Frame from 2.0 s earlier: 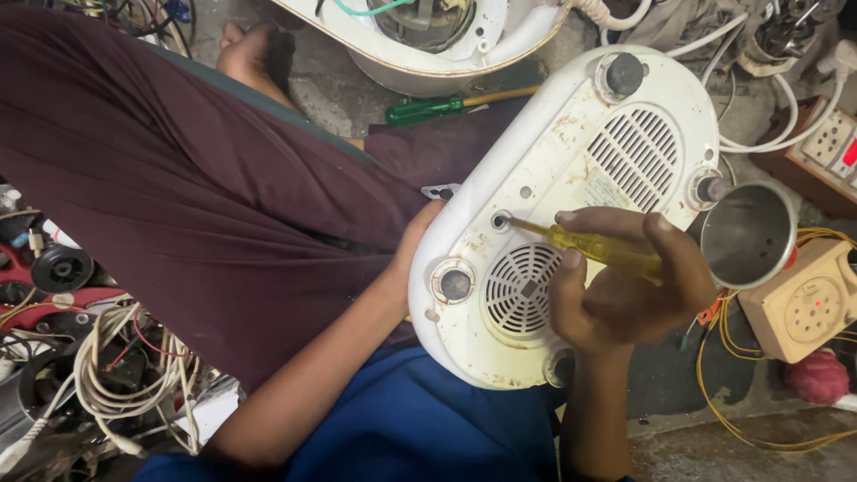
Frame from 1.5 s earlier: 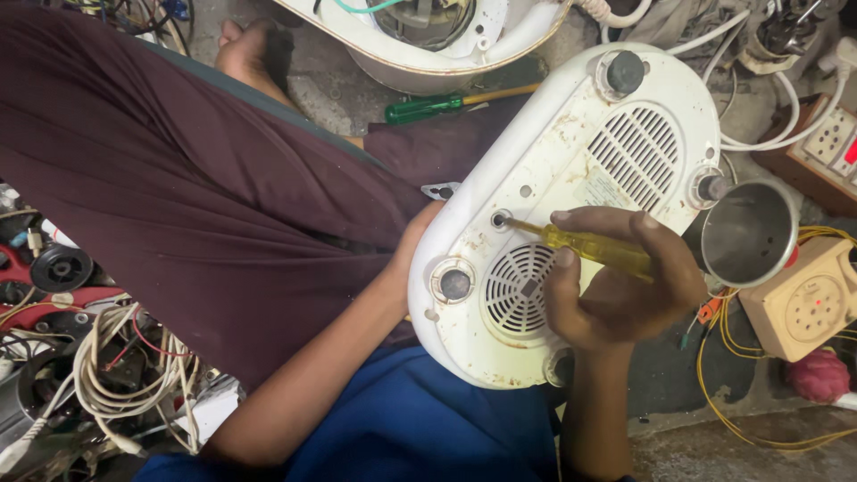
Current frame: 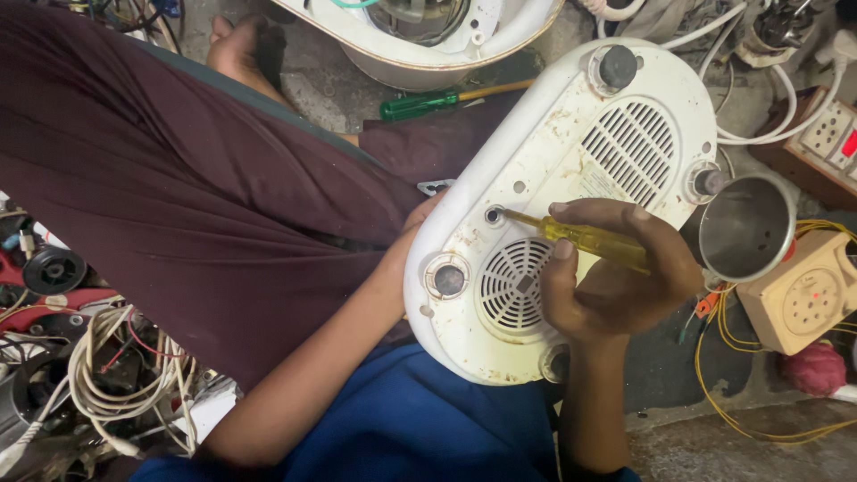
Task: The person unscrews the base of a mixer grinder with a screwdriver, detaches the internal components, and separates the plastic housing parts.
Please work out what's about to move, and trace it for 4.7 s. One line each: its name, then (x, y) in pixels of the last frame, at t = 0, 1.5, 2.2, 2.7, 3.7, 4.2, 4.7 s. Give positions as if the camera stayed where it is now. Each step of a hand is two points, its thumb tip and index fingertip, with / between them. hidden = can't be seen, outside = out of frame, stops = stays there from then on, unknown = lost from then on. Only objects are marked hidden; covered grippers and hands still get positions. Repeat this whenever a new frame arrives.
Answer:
right hand: (568, 232)/(645, 216) (559, 231)/(633, 215) (562, 230)/(636, 209) (559, 229)/(635, 208) (558, 236)/(632, 225) (559, 237)/(633, 230) (581, 236)/(669, 230)

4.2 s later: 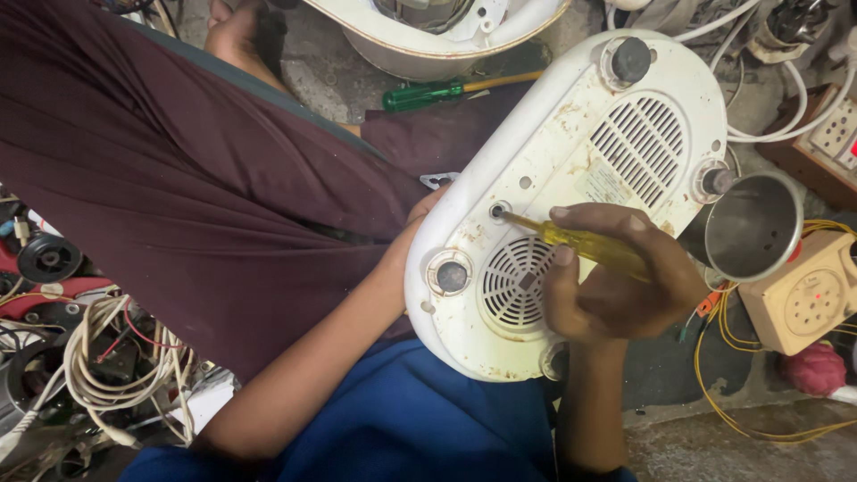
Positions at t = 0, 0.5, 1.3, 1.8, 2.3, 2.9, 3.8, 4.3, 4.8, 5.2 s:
yellow-handled screwdriver: (578, 241) (601, 239) (601, 229) (602, 229) (601, 229) (598, 230) (594, 229) (601, 234) (608, 234) (599, 232)
left hand: (469, 207)/(482, 187) (467, 209)/(479, 187) (466, 210)/(481, 201) (465, 214)/(481, 202) (465, 214)/(479, 202) (473, 215)/(484, 205) (472, 215)/(482, 207) (460, 207)/(474, 210) (471, 211)/(484, 205) (469, 215)/(481, 207)
right hand: (569, 236)/(649, 231) (593, 236)/(687, 232) (597, 224)/(687, 218) (597, 226)/(687, 219) (596, 225)/(688, 220) (591, 225)/(683, 216) (587, 226)/(673, 216) (593, 230)/(686, 222) (600, 229)/(695, 220) (593, 230)/(679, 218)

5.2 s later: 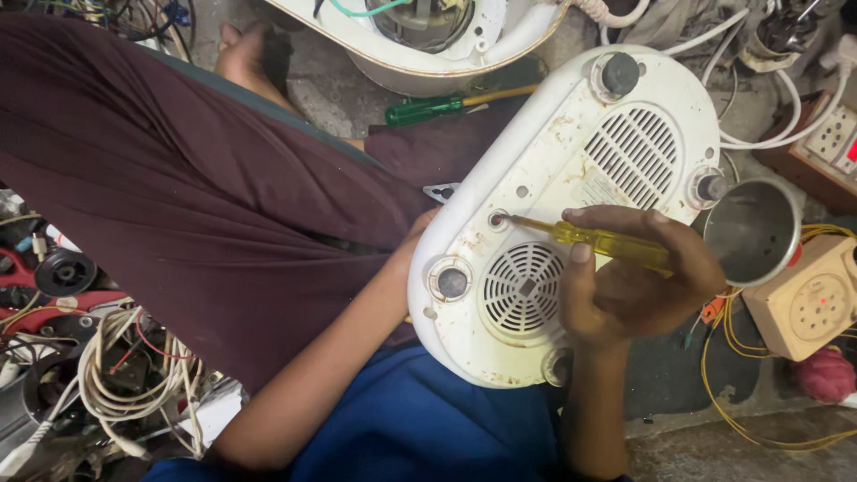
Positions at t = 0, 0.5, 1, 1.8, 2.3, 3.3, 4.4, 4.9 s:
white mixer grinder base cover: (562, 216) (562, 218) (561, 220) (561, 221) (561, 221) (549, 235) (564, 232) (567, 232)
yellow-handled screwdriver: (591, 238) (589, 242) (582, 246) (575, 250) (573, 256) (577, 247) (601, 241) (597, 240)
right hand: (586, 237)/(665, 223) (582, 240)/(660, 227) (569, 243)/(645, 232) (568, 248)/(639, 238) (566, 253)/(636, 248) (573, 256)/(664, 239) (589, 245)/(664, 220) (586, 243)/(662, 228)

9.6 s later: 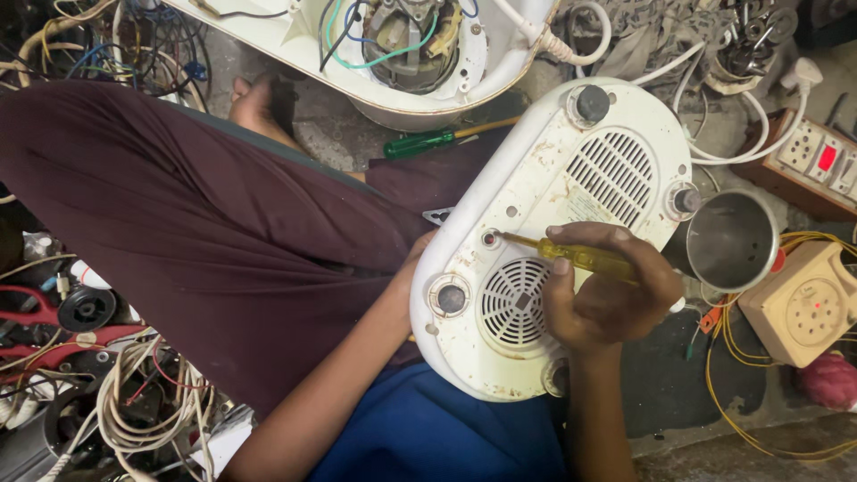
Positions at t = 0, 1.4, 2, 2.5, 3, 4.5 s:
yellow-handled screwdriver: (568, 253) (559, 264) (681, 274) (684, 306) hidden hidden
left hand: (468, 246)/(477, 236) (472, 248)/(482, 239) (468, 235)/(487, 239) (467, 230)/(487, 235) stops
right hand: (562, 252)/(625, 238) (553, 262)/(613, 253) (673, 276)/(763, 270) (679, 317)/(710, 285) (516, 277)/(502, 235) (491, 246)/(495, 233)

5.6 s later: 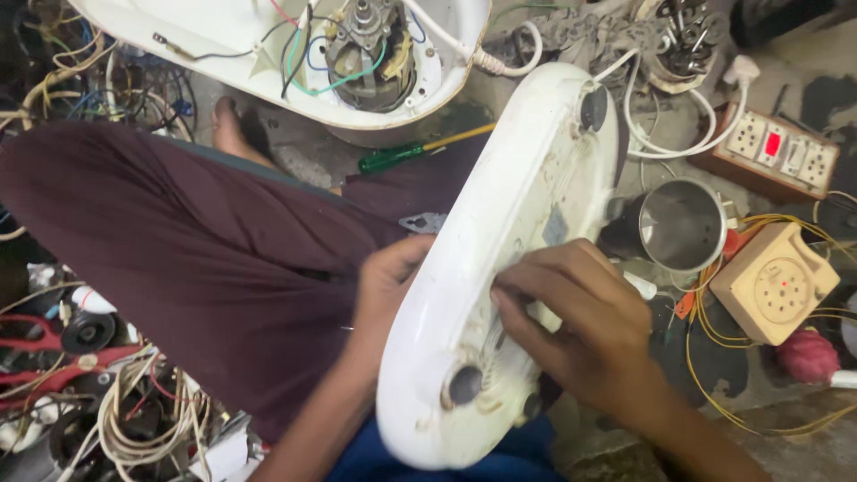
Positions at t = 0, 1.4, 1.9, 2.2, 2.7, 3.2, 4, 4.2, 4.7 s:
white mixer grinder base cover: (506, 261) (467, 278) (457, 267) (460, 259) (457, 260) (455, 267) stops
yellow-handled screwdriver: hidden (614, 329) (634, 321) (642, 318) (650, 315) hidden hidden hidden hidden
left hand: (457, 284)/(463, 266) (421, 311)/(429, 276) (377, 269)/(406, 260) (370, 264)/(398, 253) (367, 269)/(401, 265) (385, 298)/(388, 268) stops
right hand: (503, 298)/(510, 279) (453, 307)/(451, 291) (607, 306)/(609, 289) (593, 297)/(604, 295) (641, 286)/(636, 271) (460, 309)/(448, 288) (443, 316)/(429, 294) (444, 317)/(427, 293) (448, 320)/(423, 289)

